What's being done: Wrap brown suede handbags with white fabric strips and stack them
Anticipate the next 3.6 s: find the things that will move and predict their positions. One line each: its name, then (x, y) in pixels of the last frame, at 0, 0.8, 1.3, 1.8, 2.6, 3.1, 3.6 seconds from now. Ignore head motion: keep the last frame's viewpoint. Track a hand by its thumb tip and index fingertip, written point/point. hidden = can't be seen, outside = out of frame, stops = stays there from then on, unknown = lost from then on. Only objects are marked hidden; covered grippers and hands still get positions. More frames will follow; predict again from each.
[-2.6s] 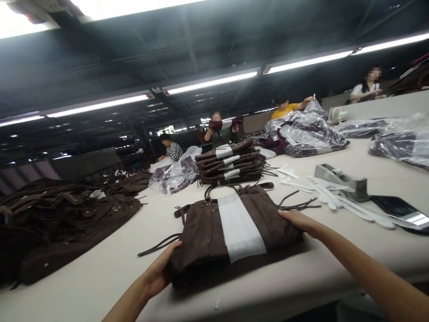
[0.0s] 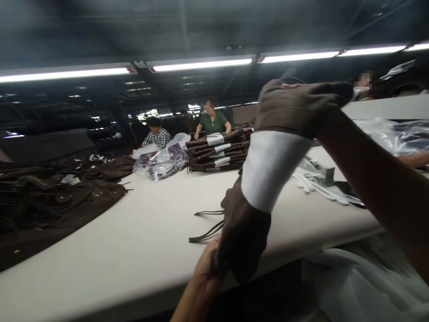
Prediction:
brown suede handbag with white band: (271, 170) (229, 248) (233, 247) (239, 250) (231, 218) (234, 218) (236, 218)

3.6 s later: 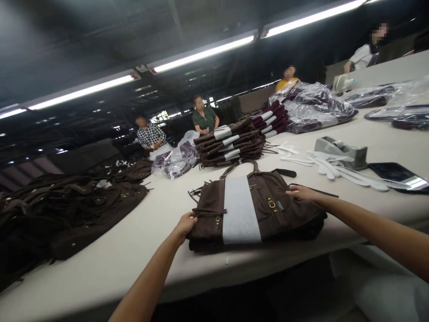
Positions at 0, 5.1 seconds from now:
brown suede handbag with white band: (251, 211) (225, 129)

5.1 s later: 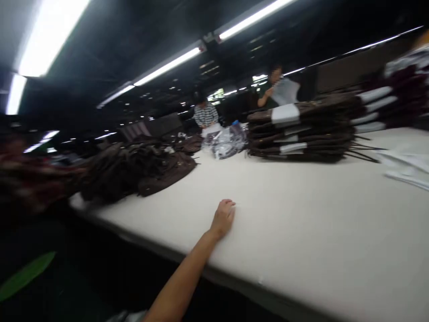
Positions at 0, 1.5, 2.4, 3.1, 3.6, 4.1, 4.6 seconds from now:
brown suede handbag with gold buckles: (168, 174) (165, 173) (311, 256) (336, 281) outside (342, 278) (337, 280)
left hand: (230, 212)/(233, 208) (176, 182)/(178, 180) (365, 320)/(371, 290) unknown

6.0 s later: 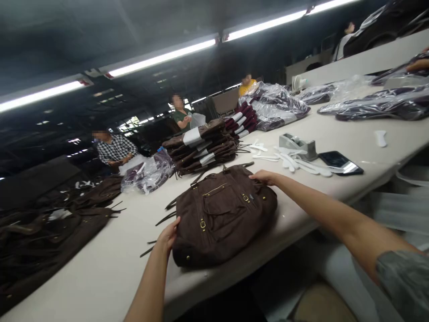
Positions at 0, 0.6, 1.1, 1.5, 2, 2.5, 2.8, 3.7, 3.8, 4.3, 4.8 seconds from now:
brown suede handbag with gold buckles: (223, 215) (222, 214) (221, 207) (225, 210) (222, 212) (223, 216) (223, 211) (221, 216) (218, 215) (218, 213) (216, 206)
left hand: (184, 217)/(188, 219) (182, 230)/(177, 234) (179, 232)/(181, 232) (177, 226)/(179, 232) (168, 232)/(167, 232) (201, 266)/(195, 244) (188, 259)/(187, 253) (187, 254)/(185, 255) (184, 254)/(182, 256) (179, 246)/(174, 251) (195, 237)/(191, 227)

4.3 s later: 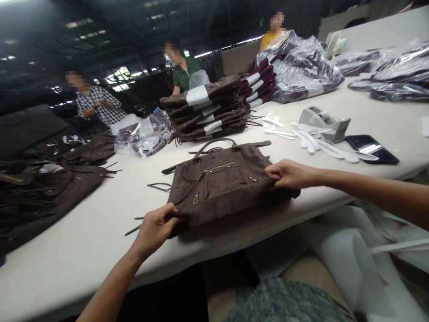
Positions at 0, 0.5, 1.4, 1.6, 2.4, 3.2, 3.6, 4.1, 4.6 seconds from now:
brown suede handbag with gold buckles: (227, 186) (223, 178) (223, 178) (224, 172) (222, 176) (219, 178) (215, 175) (217, 172) (219, 171)
left hand: (181, 214)/(175, 218) (198, 207)/(193, 196) (206, 189)/(203, 189) (202, 185)/(204, 186) (187, 202)/(190, 206) (176, 206)/(188, 193) (178, 214)/(198, 201) (188, 214)/(194, 210) (197, 203)/(194, 191)
right hand: (269, 188)/(277, 177) (255, 173)/(246, 170) (242, 177)/(244, 175) (242, 175)/(243, 179) (272, 174)/(267, 178) (276, 174)/(266, 173) (274, 171)/(253, 164) (255, 167)/(261, 170) (245, 173)/(240, 161)

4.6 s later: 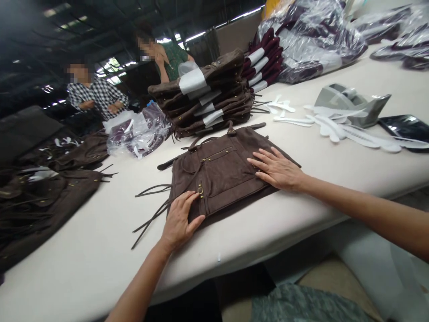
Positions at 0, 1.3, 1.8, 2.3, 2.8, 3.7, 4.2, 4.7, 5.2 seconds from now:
brown suede handbag with gold buckles: (225, 174) (230, 174) (227, 182) (226, 181) (216, 178) (245, 144) (259, 177) (252, 176) (250, 178)
left hand: (201, 215)/(197, 199) (175, 200)/(161, 209) (168, 227)/(167, 239) (176, 229)/(197, 212) (199, 213)/(205, 194) (263, 205)/(228, 185) (311, 197)/(301, 192) (314, 298)/(308, 277) (226, 207)/(231, 186)
right hand: (256, 174)/(249, 161) (276, 158)/(276, 157) (270, 159)/(280, 163) (270, 159)/(281, 160) (269, 156)/(279, 158) outside (184, 217)/(179, 205) (186, 241)/(189, 211) (299, 187)/(273, 169)

